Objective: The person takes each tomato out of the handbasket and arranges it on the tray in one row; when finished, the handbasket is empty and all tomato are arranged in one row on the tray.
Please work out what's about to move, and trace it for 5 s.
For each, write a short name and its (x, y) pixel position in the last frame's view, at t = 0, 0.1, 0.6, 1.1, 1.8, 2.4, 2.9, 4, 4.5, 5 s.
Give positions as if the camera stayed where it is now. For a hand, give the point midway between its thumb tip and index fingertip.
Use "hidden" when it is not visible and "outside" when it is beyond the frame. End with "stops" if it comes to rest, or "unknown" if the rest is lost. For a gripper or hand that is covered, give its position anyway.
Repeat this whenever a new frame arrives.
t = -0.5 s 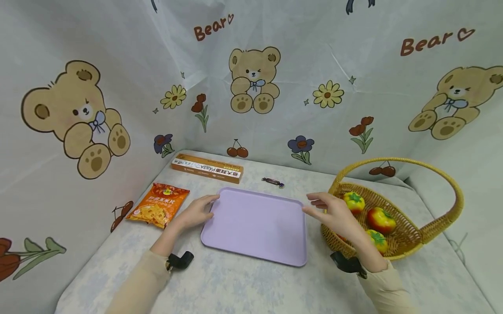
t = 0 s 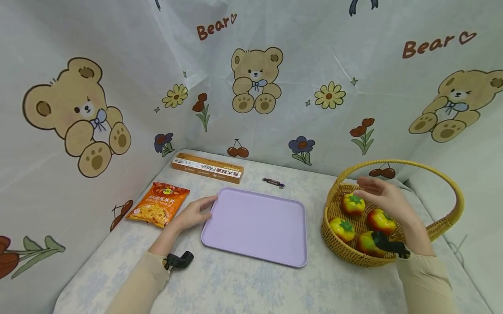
yellow-red tomato: (353, 205) (353, 205) (353, 205) (353, 205) (350, 204) (346, 204) (357, 196) (329, 201) (275, 203) (240, 206)
right hand: (361, 187) (364, 185) (364, 189) (365, 199) (358, 202) (354, 202) (366, 193) (338, 200) (283, 203) (246, 204)

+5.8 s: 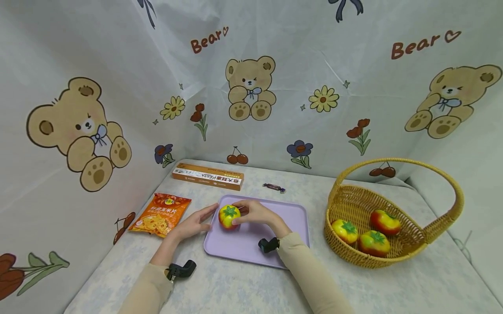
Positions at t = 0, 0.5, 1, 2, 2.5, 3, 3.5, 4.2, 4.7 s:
yellow-red tomato: (344, 232) (344, 232) (344, 232) (344, 232) (344, 232) (344, 232) (343, 230) (347, 222) (340, 209)
right hand: (235, 215) (238, 209) (258, 195) (337, 204) (356, 214) (352, 223) (348, 229) (353, 220) (348, 209)

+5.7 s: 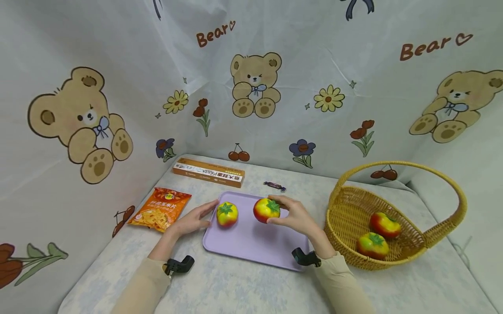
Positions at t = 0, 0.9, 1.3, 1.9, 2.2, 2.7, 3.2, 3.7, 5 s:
yellow-red tomato: (266, 210) (252, 216) stops
right hand: (271, 210) (255, 215) (254, 214) (278, 194) (318, 189) (373, 201) (385, 219) (379, 238) (367, 235)

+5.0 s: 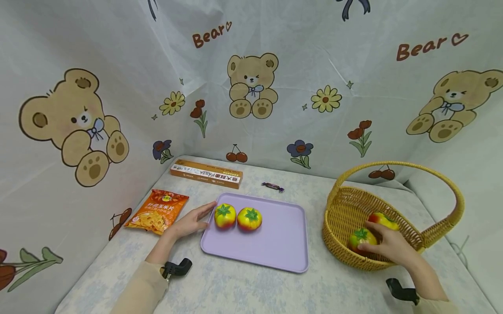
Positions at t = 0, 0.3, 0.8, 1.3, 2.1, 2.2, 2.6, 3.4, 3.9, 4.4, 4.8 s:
yellow-red tomato: (363, 241) (363, 241) (361, 241) (366, 231) (344, 207) (335, 207) (305, 208) (277, 221) (273, 224) stops
right hand: (365, 235) (365, 237) (363, 236) (368, 225) (351, 205) (342, 203) (309, 204) (279, 217) (275, 220) stops

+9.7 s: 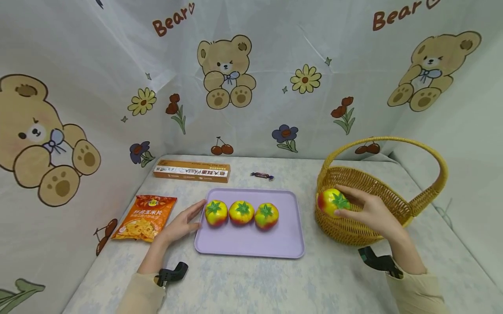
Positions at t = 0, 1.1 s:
yellow-red tomato: (333, 203) (293, 215)
right hand: (340, 201) (297, 211)

